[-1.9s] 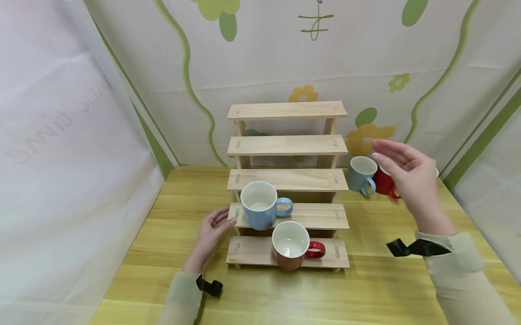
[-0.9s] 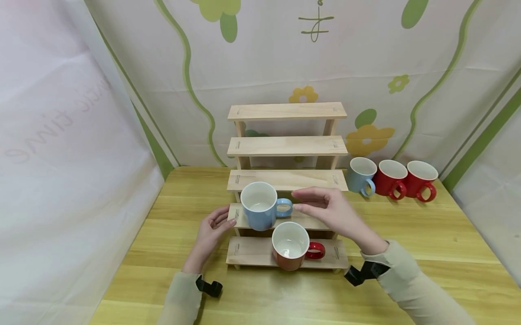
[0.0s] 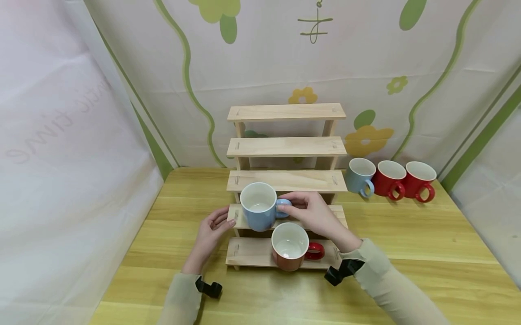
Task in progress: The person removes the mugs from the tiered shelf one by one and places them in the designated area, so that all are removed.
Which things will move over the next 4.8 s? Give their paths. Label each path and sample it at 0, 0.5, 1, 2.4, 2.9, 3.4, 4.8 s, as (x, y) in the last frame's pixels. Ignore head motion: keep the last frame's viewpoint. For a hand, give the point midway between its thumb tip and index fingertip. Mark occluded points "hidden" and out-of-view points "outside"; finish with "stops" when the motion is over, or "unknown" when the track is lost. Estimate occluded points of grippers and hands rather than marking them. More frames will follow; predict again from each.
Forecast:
light blue mug: (260, 206) (260, 206) (262, 205) (273, 196) (306, 184) (343, 174) (388, 176)
right hand: (278, 206) (278, 206) (281, 206) (297, 200) (332, 192) (371, 184) (413, 189)

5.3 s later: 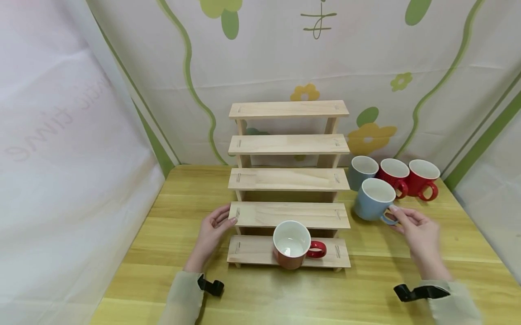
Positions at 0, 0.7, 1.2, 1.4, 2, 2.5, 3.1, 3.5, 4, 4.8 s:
right hand: (395, 209) (391, 219) (388, 221) (392, 216) (398, 194) (360, 199) (324, 228) (317, 245) (316, 249) (317, 249)

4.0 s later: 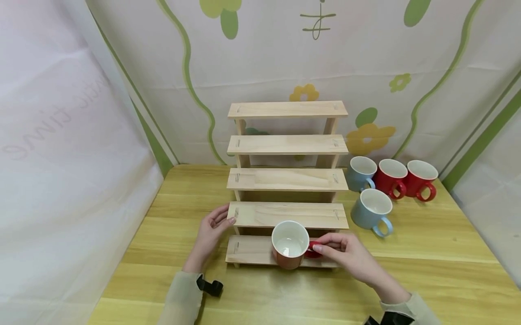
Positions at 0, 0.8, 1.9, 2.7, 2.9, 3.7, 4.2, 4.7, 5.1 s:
red mug: (291, 244) (291, 244) (290, 244) (293, 230) (301, 221) (342, 196) (353, 194) (372, 188) (382, 187)
right hand: (314, 249) (315, 250) (315, 249) (321, 237) (331, 229) (375, 211) (387, 209) (406, 205) (415, 204)

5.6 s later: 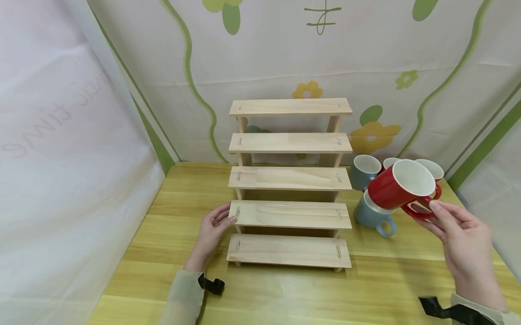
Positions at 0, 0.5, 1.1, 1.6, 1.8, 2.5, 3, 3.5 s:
red mug: (401, 185) (412, 187) (419, 190) (427, 192) (430, 194) (422, 210) (414, 214) (414, 214)
right hand: (434, 204) (442, 203) (450, 206) (458, 208) (460, 210) (446, 225) (437, 229) unknown

